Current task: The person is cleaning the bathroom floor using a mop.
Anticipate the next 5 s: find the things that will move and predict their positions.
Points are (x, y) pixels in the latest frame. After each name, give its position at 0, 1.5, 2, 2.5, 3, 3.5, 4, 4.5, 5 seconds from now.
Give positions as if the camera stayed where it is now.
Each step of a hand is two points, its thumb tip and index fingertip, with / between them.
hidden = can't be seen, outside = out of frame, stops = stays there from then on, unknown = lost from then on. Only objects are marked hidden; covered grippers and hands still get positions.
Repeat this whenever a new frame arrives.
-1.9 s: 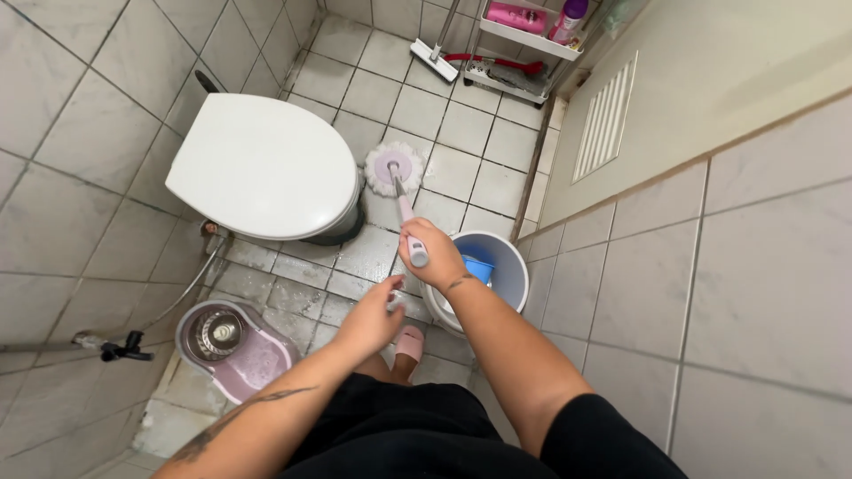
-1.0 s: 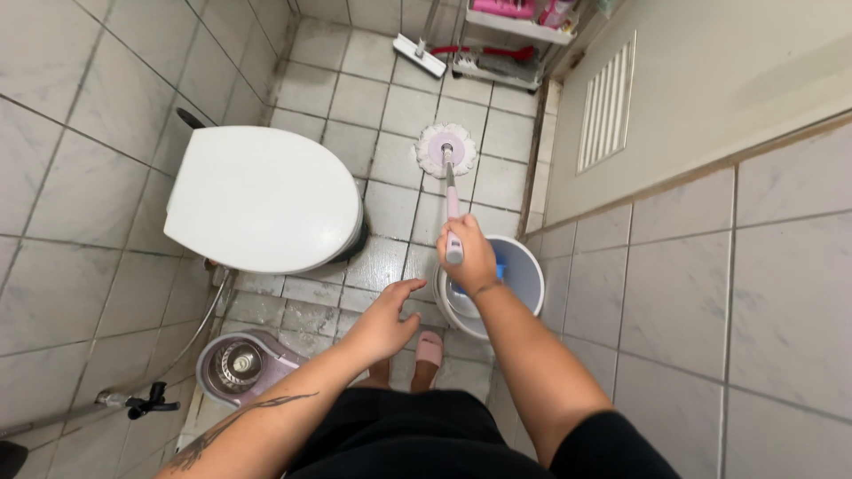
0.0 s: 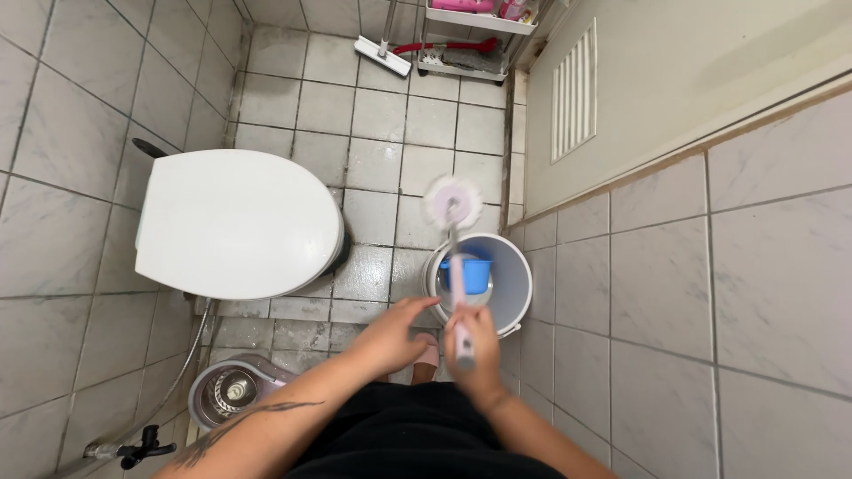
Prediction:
pink-handled spin mop: (455, 253) (362, 273) (358, 332) (423, 406) outside outside outside outside outside
left hand: (432, 343)/(438, 299) (373, 350)/(384, 302) (378, 404)/(382, 374) (485, 422)/(481, 407) (479, 478)/(472, 460) outside outside outside outside
right hand: (450, 326)/(451, 313) (366, 361)/(365, 346) (359, 449)/(364, 434) (459, 456)/(466, 457) outside outside outside outside outside

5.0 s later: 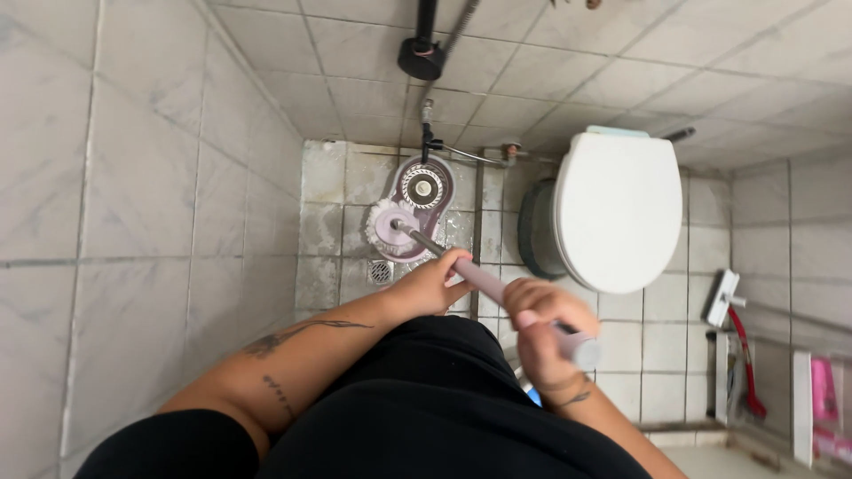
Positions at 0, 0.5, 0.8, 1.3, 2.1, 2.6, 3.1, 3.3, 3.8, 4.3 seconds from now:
pink-handled spin mop: (450, 259) (458, 244) (459, 247) (465, 242) (445, 233) (379, 237) (375, 266) (365, 259) (324, 282) (311, 271)
left hand: (475, 290)/(469, 257) (485, 270)/(474, 247) (489, 276)/(471, 245) (492, 263)/(478, 236) (428, 274)/(415, 250) (400, 229)/(392, 240) (351, 260)/(354, 274) (355, 284)/(330, 235) (385, 265)/(382, 242) (353, 257)/(362, 253)
right hand: (527, 314)/(537, 331) (524, 297)/(543, 305) (515, 284)/(531, 288) (534, 270)/(552, 278) (458, 220)/(468, 225) (452, 248)/(446, 216) (390, 273)/(391, 262) (391, 265)/(395, 256) (350, 278)/(347, 267) (429, 264)/(426, 258)

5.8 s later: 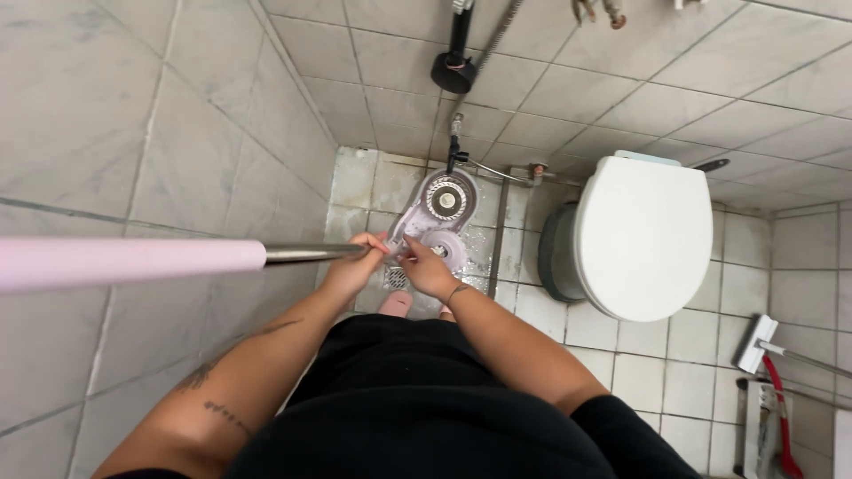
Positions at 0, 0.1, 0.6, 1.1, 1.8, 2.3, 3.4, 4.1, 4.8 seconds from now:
pink-handled spin mop: (339, 250) (348, 237) (361, 208) (381, 194) (465, 254) (494, 256) (362, 238) (341, 255) (331, 239)
left hand: (380, 247)/(381, 251) (390, 240)/(392, 243) (402, 223)/(406, 224) (410, 217)/(415, 218) (421, 272)/(432, 239) (430, 267)/(434, 239) (369, 210)/(372, 234) (344, 252)/(295, 209) (366, 235)/(364, 243)
right hand: (401, 258)/(404, 238) (416, 256)/(414, 230) (468, 239)/(455, 221) (445, 267)/(439, 246) (459, 254)/(464, 265) (567, 219)/(562, 247) (450, 277)/(446, 251) (375, 253)/(378, 245) (368, 244)/(348, 202)

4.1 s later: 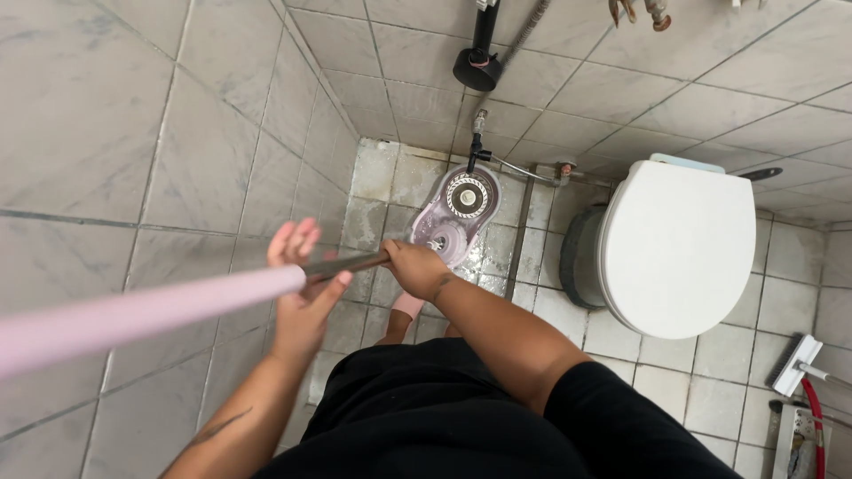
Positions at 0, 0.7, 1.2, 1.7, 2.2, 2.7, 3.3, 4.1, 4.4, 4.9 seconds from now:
pink-handled spin mop: (349, 263) (339, 247) (321, 254) (342, 264) (354, 254) (358, 278) (361, 291) (353, 283) (345, 288) (341, 280)
left hand: (345, 272)/(298, 224) (377, 241)/(375, 249) (367, 230)/(370, 250) (391, 222)/(407, 246) (380, 215)/(384, 254) (395, 230)/(398, 275) (402, 237)/(403, 280) (393, 236)/(389, 274) (385, 234)/(386, 279) (376, 225)/(376, 274)
right hand: (384, 262)/(387, 254) (373, 259)/(354, 217) (403, 255)/(403, 246) (397, 257)/(399, 255) (451, 257)/(440, 268) (448, 255)/(448, 257) (460, 241)/(460, 242) (447, 255)/(447, 224) (452, 258)/(451, 243) (459, 252)/(455, 239)

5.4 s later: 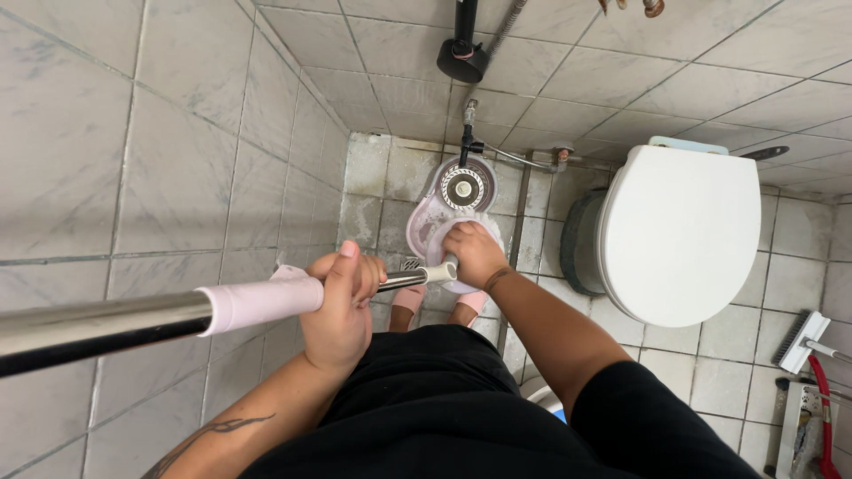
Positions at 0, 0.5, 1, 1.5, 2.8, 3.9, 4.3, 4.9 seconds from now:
pink-handled spin mop: (319, 293) (344, 229) (371, 254) (376, 233) (381, 217) (383, 232) (388, 237) (405, 210)
left hand: (346, 247)/(350, 298) (404, 245)/(391, 243) (431, 250)/(429, 273) (417, 223)/(421, 251) (419, 216)/(417, 245) (430, 222)/(430, 249) (431, 228)/(431, 252) (426, 255)/(423, 264)
right hand: (448, 263)/(447, 251) (440, 279)/(432, 264) (440, 278)/(438, 275) (460, 270)/(511, 253) (449, 269)/(460, 232) (418, 262)/(419, 259) (429, 274)/(427, 244) (335, 219)/(380, 258)

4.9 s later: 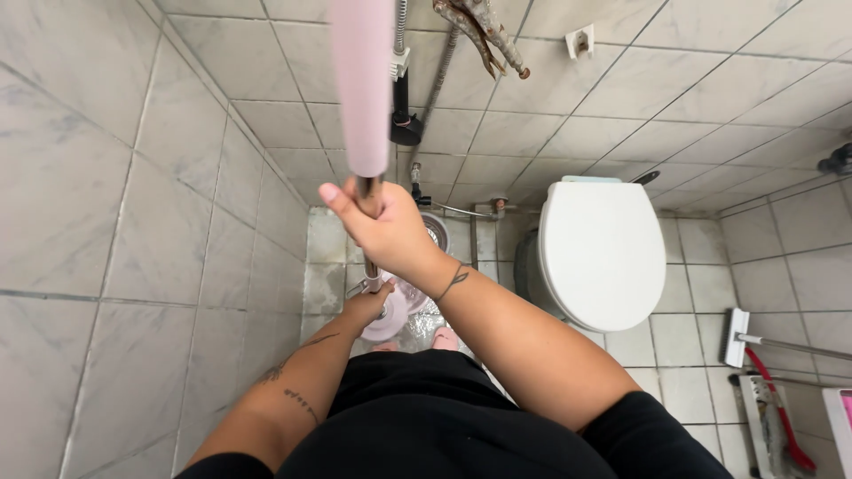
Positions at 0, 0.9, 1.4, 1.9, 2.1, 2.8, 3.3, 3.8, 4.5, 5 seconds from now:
pink-handled spin mop: (371, 226) (415, 232) (416, 232) (407, 232) (415, 236) (417, 242) (420, 265) (415, 270) (423, 280) (421, 298)
left hand: (393, 281)/(391, 294) (402, 289)/(386, 266) (417, 256)/(412, 237) (428, 232)/(424, 233) (433, 248)/(426, 253) (393, 252)/(398, 204) (456, 253)/(443, 259) (451, 258)/(444, 260) (452, 281)/(440, 262) (445, 301)/(437, 289)
right hand: (326, 193)/(359, 225) (374, 199)/(391, 238) (386, 231)/(394, 245) (378, 206)/(385, 184) (377, 200)/(403, 212) (392, 223)/(409, 233) (395, 253)/(390, 232) (393, 260)/(390, 233) (392, 276)/(392, 260) (394, 297)/(391, 288)

